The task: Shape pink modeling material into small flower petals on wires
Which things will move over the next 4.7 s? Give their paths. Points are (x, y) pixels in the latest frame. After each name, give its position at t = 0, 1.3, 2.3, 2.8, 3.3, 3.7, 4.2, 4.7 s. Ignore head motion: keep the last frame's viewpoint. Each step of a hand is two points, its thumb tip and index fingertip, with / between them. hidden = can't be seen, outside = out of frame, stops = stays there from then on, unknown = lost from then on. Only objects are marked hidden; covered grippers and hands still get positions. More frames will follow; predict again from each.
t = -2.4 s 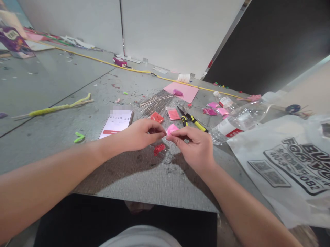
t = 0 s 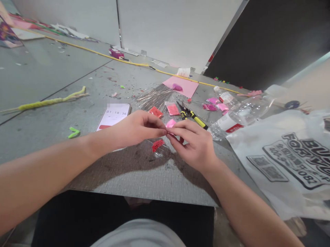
wire frame with red clay petals: (160, 148) (160, 148) (160, 148) (160, 148) (161, 148) (159, 160) stops
left hand: (168, 133)/(166, 136) (165, 131)/(163, 136) (166, 131)/(164, 136) (149, 138)/(154, 138) (147, 146)/(146, 147) (143, 152)/(140, 156) (148, 133)/(151, 135) (147, 134)/(150, 135)
right hand: (171, 134)/(165, 134) (175, 122)/(172, 126) (175, 127)/(171, 131) (173, 127)/(173, 129) (169, 130)/(169, 130) (168, 132)/(167, 132) (160, 140)/(157, 140) (166, 140)/(161, 142)

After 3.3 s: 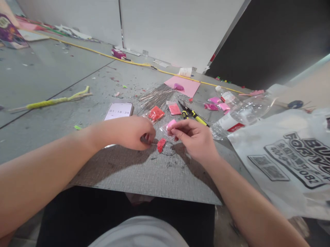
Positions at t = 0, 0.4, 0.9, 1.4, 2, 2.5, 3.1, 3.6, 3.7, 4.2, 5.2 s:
clear packet of bright pink clay: (171, 127) (171, 126) (173, 125) (173, 125) (173, 125) (173, 127) (173, 128) (176, 135) (176, 136) (175, 141) (175, 141)
wire frame with red clay petals: (163, 146) (160, 158) stops
small lump of pink clay: hidden hidden hidden hidden hidden hidden hidden (171, 123) (171, 121) (165, 124) (153, 130)
left hand: (149, 144)/(148, 146) (145, 150)/(142, 154) (150, 132)/(153, 134) (148, 133)/(151, 134) (148, 133)/(151, 134) (150, 134)/(150, 136) (162, 129)/(162, 127) (175, 126)/(173, 124) (175, 125)/(173, 120) (168, 117)/(165, 115) (160, 120)/(159, 116)
right hand: (170, 129)/(171, 129) (169, 131)/(168, 131) (162, 139)/(158, 139) (168, 139)/(162, 141) (167, 142)/(164, 146) (179, 126)/(173, 124) (175, 128)/(175, 130) (172, 123)/(170, 126) (172, 122)/(170, 124) (174, 112)/(174, 116) (165, 121)/(164, 123)

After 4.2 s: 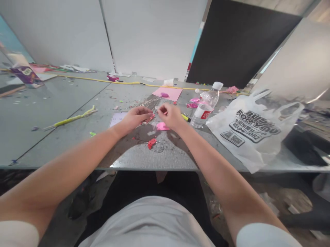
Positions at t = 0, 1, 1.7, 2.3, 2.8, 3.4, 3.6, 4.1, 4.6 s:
small lump of pink clay: (154, 120) (147, 125) stops
tiny pink clay petal: hidden hidden (163, 123) (162, 121) (160, 120) (163, 116) (163, 115) (163, 114) (167, 125)
left hand: (154, 115)/(153, 115) (150, 118)/(149, 117) (150, 119)/(149, 121) (149, 127)/(144, 128) (151, 127)/(150, 127) (153, 134)/(158, 137) unknown
right hand: (158, 111)/(159, 114) (153, 119)/(153, 120) (150, 119)/(145, 118) (146, 129)/(151, 125) (156, 119)/(157, 120) (159, 117)/(159, 118) (160, 116)/(159, 118) (160, 115)/(158, 121) (162, 124)/(163, 126)

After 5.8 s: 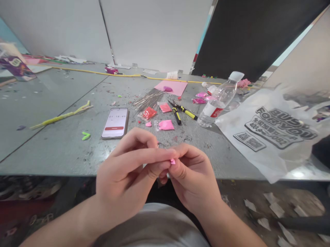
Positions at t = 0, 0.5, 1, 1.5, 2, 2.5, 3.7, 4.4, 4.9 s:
tiny pink clay petal: (173, 162) (171, 167) (173, 171) (173, 173) (175, 178) (174, 179) (173, 179) (172, 173) (168, 167)
left hand: (167, 164)/(185, 159) (169, 165)/(187, 162) (172, 170)/(187, 171) (171, 172)/(189, 174) (173, 174)/(186, 183) (175, 180)/(183, 185) (176, 179)/(179, 187) (173, 175)/(175, 180) (170, 173)/(171, 170)
right hand: (168, 162)/(170, 165) (166, 168)/(171, 169) (168, 172)/(173, 177) (169, 172)/(173, 178) (169, 175)/(175, 179) (169, 177)/(178, 178) (174, 180)/(173, 180) (175, 175)/(173, 176) (173, 178)/(166, 173)

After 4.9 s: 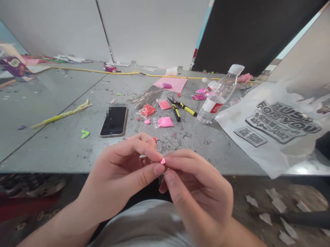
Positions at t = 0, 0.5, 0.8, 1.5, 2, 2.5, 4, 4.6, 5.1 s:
tiny pink clay petal: (163, 161) (163, 159) (159, 153) (156, 154) hidden hidden hidden hidden hidden
left hand: (165, 168)/(165, 165) (166, 165)/(169, 163) (161, 157)/(162, 154) (159, 156)/(162, 157) (160, 156)/(162, 164) (151, 112)/(151, 112) (133, 99)/(131, 101) (119, 93)/(121, 98) (127, 100)/(126, 101)
right hand: (168, 173)/(160, 167) (170, 171)/(159, 169) (171, 165)/(162, 164) (161, 159)/(152, 158) (161, 156)/(152, 156) (163, 103)/(162, 102) (157, 122)/(153, 120) (159, 119)/(153, 116) (159, 116)/(156, 118)

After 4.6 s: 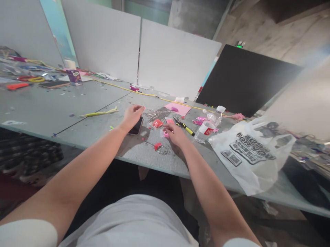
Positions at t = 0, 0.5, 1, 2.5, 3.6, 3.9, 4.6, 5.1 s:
left hand: (145, 108)/(144, 111) (148, 113)/(147, 114) (147, 113)/(146, 114) (149, 117)/(148, 117) (150, 118)/(148, 118) stops
right hand: (167, 130)/(162, 127) (167, 129)/(165, 130) (165, 132)/(163, 132) (176, 150)/(174, 149) (177, 150)/(175, 150) (177, 149)/(176, 148) (169, 158)/(168, 159) (167, 160)/(167, 163)

